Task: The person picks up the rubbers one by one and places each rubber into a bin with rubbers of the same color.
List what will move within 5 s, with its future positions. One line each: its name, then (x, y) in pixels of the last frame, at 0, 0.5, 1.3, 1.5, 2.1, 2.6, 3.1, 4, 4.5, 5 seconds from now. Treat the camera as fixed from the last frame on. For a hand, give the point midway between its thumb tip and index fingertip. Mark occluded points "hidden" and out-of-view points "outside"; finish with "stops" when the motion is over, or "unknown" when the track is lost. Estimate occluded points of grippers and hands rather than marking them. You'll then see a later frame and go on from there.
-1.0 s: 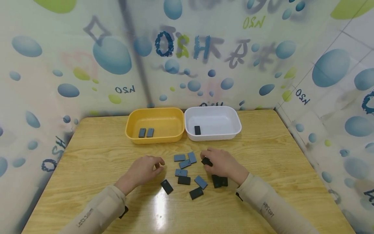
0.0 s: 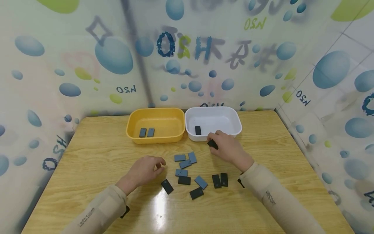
black rectangular rubber: (213, 144) (213, 132) (208, 122) (207, 124) (205, 128) stops
right hand: (206, 145) (207, 133) (204, 124) (203, 125) (202, 129) (202, 129) (201, 130) (203, 125) (208, 122) (203, 135)

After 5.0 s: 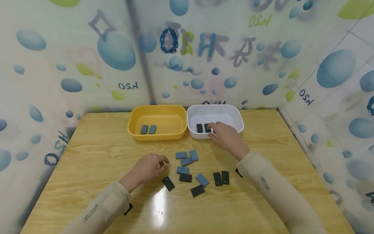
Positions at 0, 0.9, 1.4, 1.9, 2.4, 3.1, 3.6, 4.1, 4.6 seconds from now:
blue rectangular rubber: (181, 155) (181, 155) (181, 155) (183, 156) (184, 156) (184, 156) (181, 154) (178, 151) (173, 146)
left hand: (164, 166) (169, 163) (177, 157) (180, 154) (181, 155) (181, 156) (179, 154) (176, 152) (173, 147)
right hand: (205, 133) (202, 165) stops

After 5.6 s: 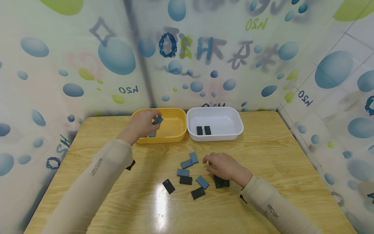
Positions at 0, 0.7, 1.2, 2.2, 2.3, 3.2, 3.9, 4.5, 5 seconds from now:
blue rectangular rubber: (157, 121) (156, 124) (159, 128) (162, 131) stops
left hand: (157, 121) (154, 125) (157, 129) (159, 134) (159, 134) (159, 131) (152, 118) (161, 131) (168, 148)

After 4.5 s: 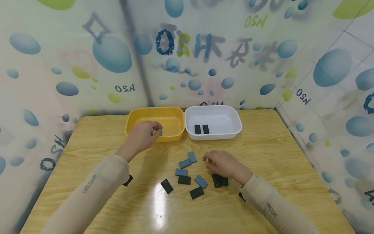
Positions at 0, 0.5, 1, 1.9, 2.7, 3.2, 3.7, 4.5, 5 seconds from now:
black rectangular rubber: (225, 181) (225, 181) (225, 181) (225, 181) (224, 175) (223, 173) (222, 168) (219, 161) (218, 152)
left hand: (159, 131) (166, 148) (166, 156) (164, 159) stops
right hand: (202, 164) (204, 164) (209, 164) (218, 174) (218, 174) (218, 175) (218, 171) (215, 162) (213, 155)

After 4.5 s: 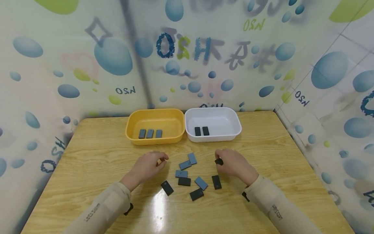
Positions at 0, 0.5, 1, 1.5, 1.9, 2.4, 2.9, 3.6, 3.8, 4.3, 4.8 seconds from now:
black rectangular rubber: (219, 162) (218, 153) (218, 142) (217, 133) (216, 126) (214, 125) (213, 127) (213, 131) stops
right hand: (215, 164) (213, 156) (213, 145) (213, 135) (213, 128) (210, 126) (209, 128) (209, 130) (209, 130) (209, 128) (210, 125)

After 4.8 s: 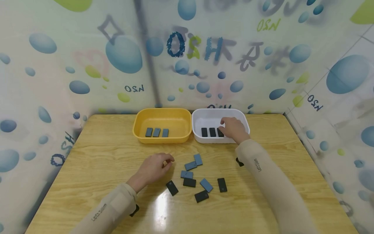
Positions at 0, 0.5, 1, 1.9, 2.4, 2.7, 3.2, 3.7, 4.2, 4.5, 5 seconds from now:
blue rectangular rubber: (191, 166) (191, 166) (191, 166) (191, 166) (191, 166) (191, 166) (192, 165) (192, 165) (189, 165) (187, 163) (182, 160)
left hand: (170, 163) (170, 165) (170, 165) (173, 166) (183, 165) (189, 165) (191, 165) (191, 166) (189, 166) (187, 164) (182, 161)
right hand: (218, 126) (216, 128) (218, 139) (214, 160) (213, 164) (212, 166) stops

